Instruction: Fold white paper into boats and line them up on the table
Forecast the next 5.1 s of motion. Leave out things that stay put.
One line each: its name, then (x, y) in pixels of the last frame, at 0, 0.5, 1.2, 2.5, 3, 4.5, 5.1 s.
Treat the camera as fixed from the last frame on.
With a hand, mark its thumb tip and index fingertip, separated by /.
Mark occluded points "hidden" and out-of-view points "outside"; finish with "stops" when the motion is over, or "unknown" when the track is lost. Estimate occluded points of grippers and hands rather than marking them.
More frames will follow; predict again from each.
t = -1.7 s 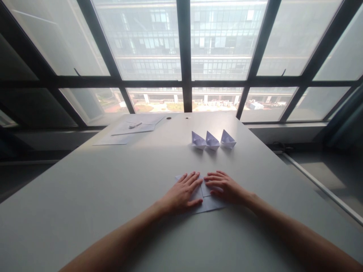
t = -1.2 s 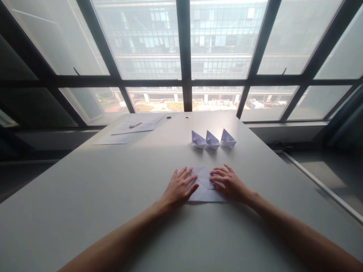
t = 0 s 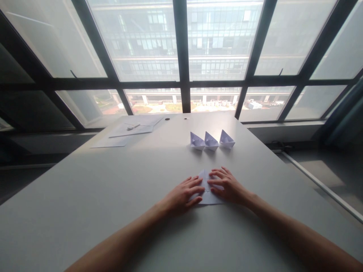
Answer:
white paper being folded: (205, 190) (203, 198) (203, 201) (203, 202) (203, 198) (203, 185) (203, 186)
left hand: (201, 200)/(206, 192) (197, 190)/(201, 188) (199, 199)/(206, 184) (199, 196)/(204, 182) (198, 194)/(206, 183) (196, 188)/(199, 186) (192, 186)/(199, 187)
right hand: (212, 189)/(207, 185) (212, 188)/(204, 189) (212, 194)/(206, 194) (215, 194)/(207, 196) (212, 194)/(204, 193) (214, 186)/(209, 185) (215, 184)/(210, 187)

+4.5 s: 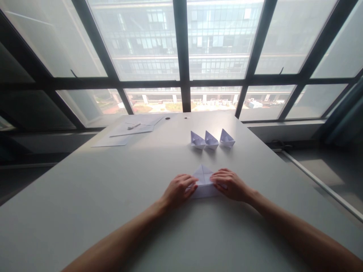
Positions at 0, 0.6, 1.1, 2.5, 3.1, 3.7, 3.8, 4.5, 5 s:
white paper being folded: (204, 184) (203, 184) (204, 185) (204, 185) (204, 185) (204, 185) (204, 185) (204, 181) (203, 176)
left hand: (197, 186)/(200, 184) (193, 184)/(199, 185) (199, 195)/(207, 188) (199, 194)/(201, 189) (199, 194)/(201, 183) (194, 196)/(200, 186) (193, 197)/(199, 184) (194, 194)/(198, 182) (191, 182)/(197, 181)
right hand: (215, 184)/(210, 184) (215, 182)/(211, 185) (212, 193)/(204, 188) (217, 193)/(210, 184) (216, 192)/(210, 184) (222, 196)/(212, 180) (222, 196)/(212, 180) (222, 191)/(213, 180) (220, 177)/(213, 177)

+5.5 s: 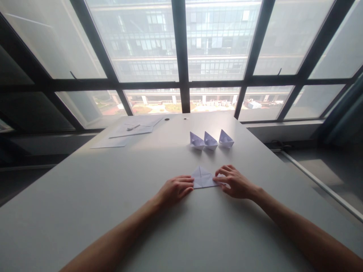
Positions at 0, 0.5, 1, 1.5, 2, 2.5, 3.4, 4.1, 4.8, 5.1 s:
white paper being folded: (202, 179) (202, 180) (202, 181) (203, 183) (204, 183) (203, 173) stops
left hand: (192, 190)/(197, 189) (191, 186)/(197, 188) (193, 189)/(198, 191) (194, 191)/(200, 192) (192, 190)/(200, 185) (188, 179)/(187, 173) (186, 179)/(188, 179) (187, 177)/(187, 178) (187, 178)/(189, 178) (188, 178)/(190, 175)
right hand: (220, 184)/(212, 183) (216, 183)/(215, 184) (213, 185)/(213, 182) (213, 185)/(214, 180) (214, 185)/(217, 180) (215, 174)/(221, 176) stops

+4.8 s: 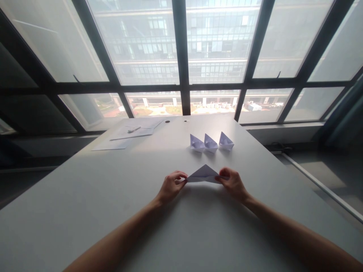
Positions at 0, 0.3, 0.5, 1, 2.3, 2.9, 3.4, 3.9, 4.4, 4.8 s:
right hand: (215, 177)/(220, 178) (214, 177)/(219, 178) (214, 178)/(219, 178) (214, 178)/(218, 178) (219, 173)/(221, 174) (215, 181)/(216, 183) (218, 174)/(217, 170) (217, 175)/(217, 172) (217, 176)/(217, 177) (219, 173)/(218, 173)

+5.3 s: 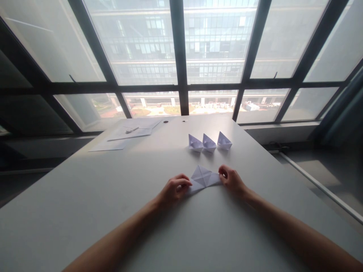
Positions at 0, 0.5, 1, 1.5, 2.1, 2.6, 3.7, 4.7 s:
white paper being folded: (202, 178) (203, 181) (199, 193) stops
left hand: (191, 187)/(194, 188) (193, 191)/(197, 191) (197, 202)/(206, 197) (197, 205)/(204, 196) (198, 207)/(206, 190) stops
right hand: (221, 175)/(220, 176) (221, 175)/(218, 178) (210, 191)/(209, 195) (210, 187)/(209, 187) (211, 185)/(206, 182) (211, 185)/(206, 181) (211, 183)/(208, 178) (212, 183)/(208, 179)

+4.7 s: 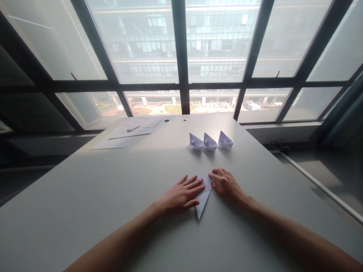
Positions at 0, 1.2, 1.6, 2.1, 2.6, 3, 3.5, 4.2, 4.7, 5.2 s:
white paper being folded: (201, 192) (200, 187) (200, 184) (199, 183) (198, 183) (199, 181) (200, 182) (200, 185) stops
left hand: (199, 205)/(207, 187) (194, 193)/(201, 186) (194, 192)/(199, 182) (197, 194)/(194, 185) (196, 195)/(194, 180) (194, 191)/(194, 181) (193, 186)/(195, 174) (186, 176)/(191, 182) (193, 188)/(198, 188) (194, 190)/(197, 188)
right hand: (212, 182)/(208, 178) (212, 182)/(210, 176) (210, 187)/(207, 180) (210, 187)/(208, 179) (210, 186)/(208, 178) (210, 185)/(208, 176) (215, 175)/(212, 167) (212, 185)/(205, 182) (208, 198)/(204, 198) (209, 192)/(204, 192)

